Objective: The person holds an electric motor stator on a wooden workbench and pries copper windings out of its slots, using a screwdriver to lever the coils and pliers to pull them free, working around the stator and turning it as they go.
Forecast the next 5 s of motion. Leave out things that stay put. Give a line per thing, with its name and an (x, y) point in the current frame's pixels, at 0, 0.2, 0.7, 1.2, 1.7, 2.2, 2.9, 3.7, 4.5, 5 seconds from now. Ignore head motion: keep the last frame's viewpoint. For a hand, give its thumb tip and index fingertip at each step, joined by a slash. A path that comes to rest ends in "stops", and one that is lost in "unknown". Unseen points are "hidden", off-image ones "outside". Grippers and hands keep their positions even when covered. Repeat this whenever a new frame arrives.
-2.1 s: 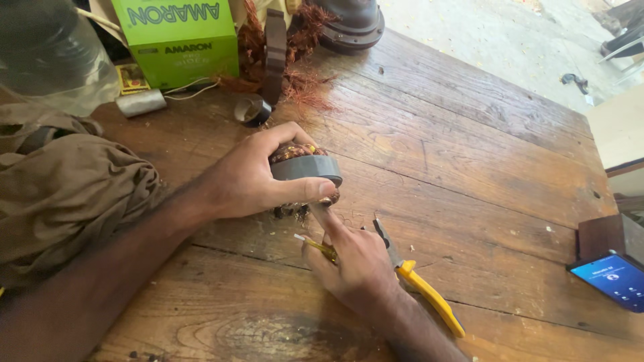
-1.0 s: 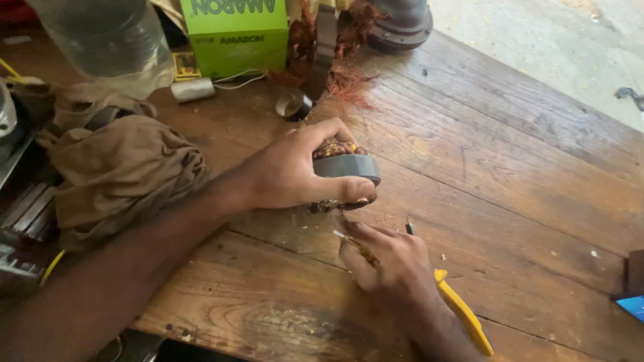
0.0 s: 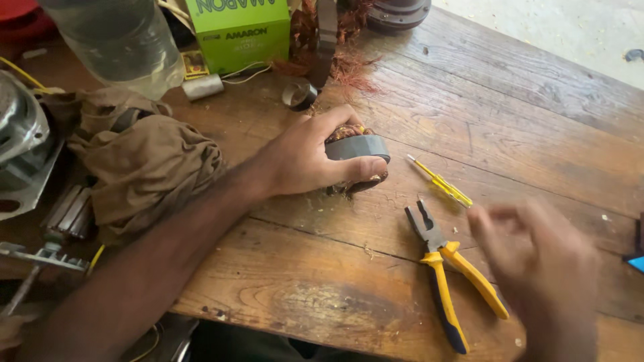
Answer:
motor stator with copper windings: (356, 157) (339, 149) (337, 170) (298, 196) (307, 185) (336, 184) (327, 216) (336, 194) (352, 212) (354, 218)
yellow-handled pliers: (445, 260) (433, 257) (429, 284) (343, 269) (341, 249) (368, 241) (375, 284) (364, 252) (376, 288) (391, 289)
left hand: (376, 172)/(358, 140) (358, 161)/(347, 132) (358, 188)/(344, 151) (316, 216)/(305, 172) (326, 202)/(312, 165) (356, 197)/(342, 169) (348, 234)/(331, 196) (355, 208)/(336, 179) (372, 226)/(356, 193) (374, 231)/(356, 198)
right hand: (473, 219)/(492, 216) (433, 292)/(464, 295) (423, 323)/(443, 312) (351, 306)/(355, 272) (343, 276)/(359, 266) (354, 259)/(370, 275) (373, 330)/(379, 291) (367, 286)/(382, 282) (395, 309)/(368, 298) (398, 334)/(404, 289)

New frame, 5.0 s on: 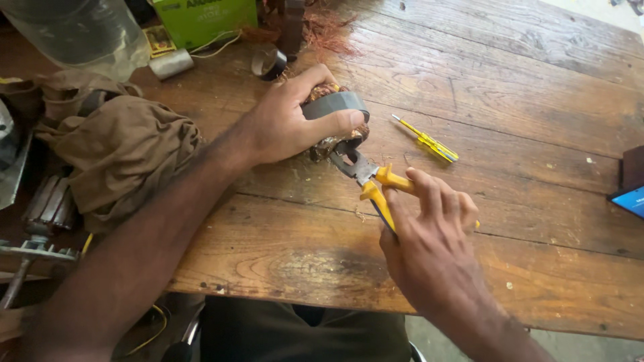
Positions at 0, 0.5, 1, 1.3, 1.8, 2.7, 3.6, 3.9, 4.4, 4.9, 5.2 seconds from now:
motor stator with copper windings: (335, 117) (323, 105) (318, 105) (316, 106) (342, 116) (336, 134) (343, 124) (339, 103) (329, 84) (343, 88) (343, 90)
yellow-handled pliers: (378, 186) (370, 182) (359, 174) (381, 183) (357, 169) (351, 179) (412, 185) (401, 172) stops
left hand: (355, 122)/(337, 101) (340, 111)/(325, 93) (335, 108)/(320, 93) (333, 109)/(319, 95) (363, 124)/(340, 94) (356, 136)/(335, 117) (360, 131)/(345, 108) (356, 110)/(339, 91) (343, 94)/(330, 68) (356, 96)/(342, 77) (357, 98)/(343, 75)
right hand: (388, 229)/(391, 187) (361, 197)/(378, 192) (352, 174)/(340, 180) (374, 213)/(378, 185) (378, 195)/(388, 175) (364, 192)/(354, 203) (423, 215)/(429, 204) (403, 145)/(413, 146) (356, 102)/(363, 96) (347, 131)/(345, 114) (341, 131)/(341, 113)

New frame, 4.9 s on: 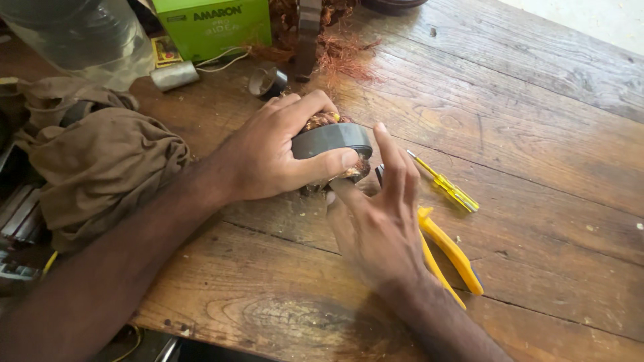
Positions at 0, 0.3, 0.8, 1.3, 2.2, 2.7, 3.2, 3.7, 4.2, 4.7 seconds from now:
motor stator with copper windings: (331, 149) (328, 154) (312, 175) (282, 185) (235, 204) (261, 202) (272, 201) (274, 204) (271, 195) (234, 199)
small yellow screwdriver: (444, 182) (444, 182) (444, 182) (444, 182) (444, 182) (444, 182) (444, 182) (444, 182) (435, 190) (451, 166)
left hand: (347, 167)/(334, 130) (346, 172)/(333, 129) (329, 196)/(323, 154) (298, 210)/(295, 168) (241, 235)/(255, 176) (271, 234)/(277, 188) (278, 232)/(283, 183) (283, 235)/(290, 189) (283, 222)/(289, 184) (239, 233)/(261, 182)
right hand: (337, 206)/(336, 181) (326, 207)/(331, 179) (335, 221)/(340, 210) (282, 247)/(295, 226) (284, 252)/(275, 242) (291, 263)/(279, 227) (302, 262)/(290, 226) (307, 264)/(301, 240) (393, 224)/(419, 204) (415, 218)/(416, 203)

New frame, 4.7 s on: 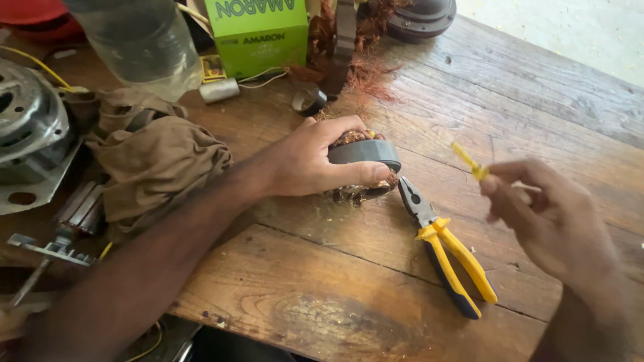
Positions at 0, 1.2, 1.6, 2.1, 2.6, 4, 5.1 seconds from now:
motor stator with copper windings: (363, 161) (372, 160) (377, 161) (372, 163) (361, 181) (346, 182) (347, 189)
small yellow screwdriver: (478, 170) (419, 212) (424, 211) (423, 215) (417, 226) (377, 246) (389, 245)
left hand: (382, 178)/(372, 153) (388, 174)/(377, 150) (392, 173)/(378, 152) (391, 175)/(378, 151) (377, 193)/(363, 169) (362, 197)/(349, 169) (360, 203)/(349, 176)
right hand: (484, 189)/(480, 180) (402, 204)/(401, 212) (406, 196)/(397, 210) (403, 200)/(396, 216) (397, 216)/(381, 223) (360, 239)/(367, 229) (373, 237)/(371, 237)

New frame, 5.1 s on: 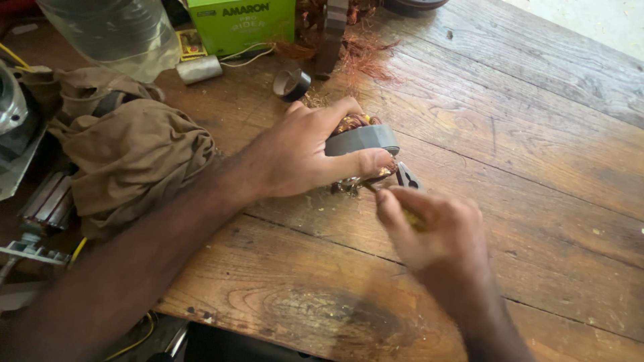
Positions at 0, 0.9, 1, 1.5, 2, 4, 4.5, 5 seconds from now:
motor stator with copper windings: (360, 149) (358, 140) (356, 141) (354, 148) (353, 148) (354, 155) (355, 166) (352, 168)
small yellow screwdriver: (402, 209) (415, 186) (413, 189) (408, 197) (393, 200) hidden hidden hidden
left hand: (376, 161)/(361, 138) (376, 152)/(363, 132) (373, 154)/(359, 133) (370, 161)/(363, 132) (370, 158)/(362, 135) (368, 176)/(365, 142) (372, 186)/(366, 148) (373, 193)/(365, 153)
right hand: (386, 201)/(383, 202) (394, 178)/(388, 178) (388, 185)/(395, 175) (381, 191)/(384, 187) (373, 200)/(373, 193) unknown

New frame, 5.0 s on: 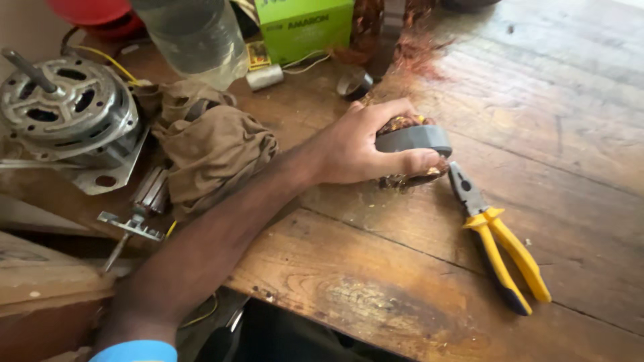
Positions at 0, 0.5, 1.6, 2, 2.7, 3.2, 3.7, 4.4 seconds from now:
motor stator with copper windings: (413, 148) (430, 136) (450, 144) (454, 142) (453, 146) (455, 156) stops
small yellow screwdriver: hidden (513, 190) (446, 194) (450, 188) (459, 186) (506, 199) (494, 195) (485, 207)
left hand: (431, 166)/(423, 137) (448, 151)/(436, 128) (471, 157)/(449, 135) (475, 155)/(453, 131) (478, 163)/(453, 137) (474, 173)/(458, 151) (473, 174)/(465, 161) (477, 172)/(468, 159)
right hand: (628, 189)/outside (493, 160)/(500, 156) (433, 194)/(457, 186) (435, 184)/(448, 179) (446, 180)/(438, 195) (482, 209)/(478, 198) (478, 203)/(477, 199) (471, 213)/(471, 200)

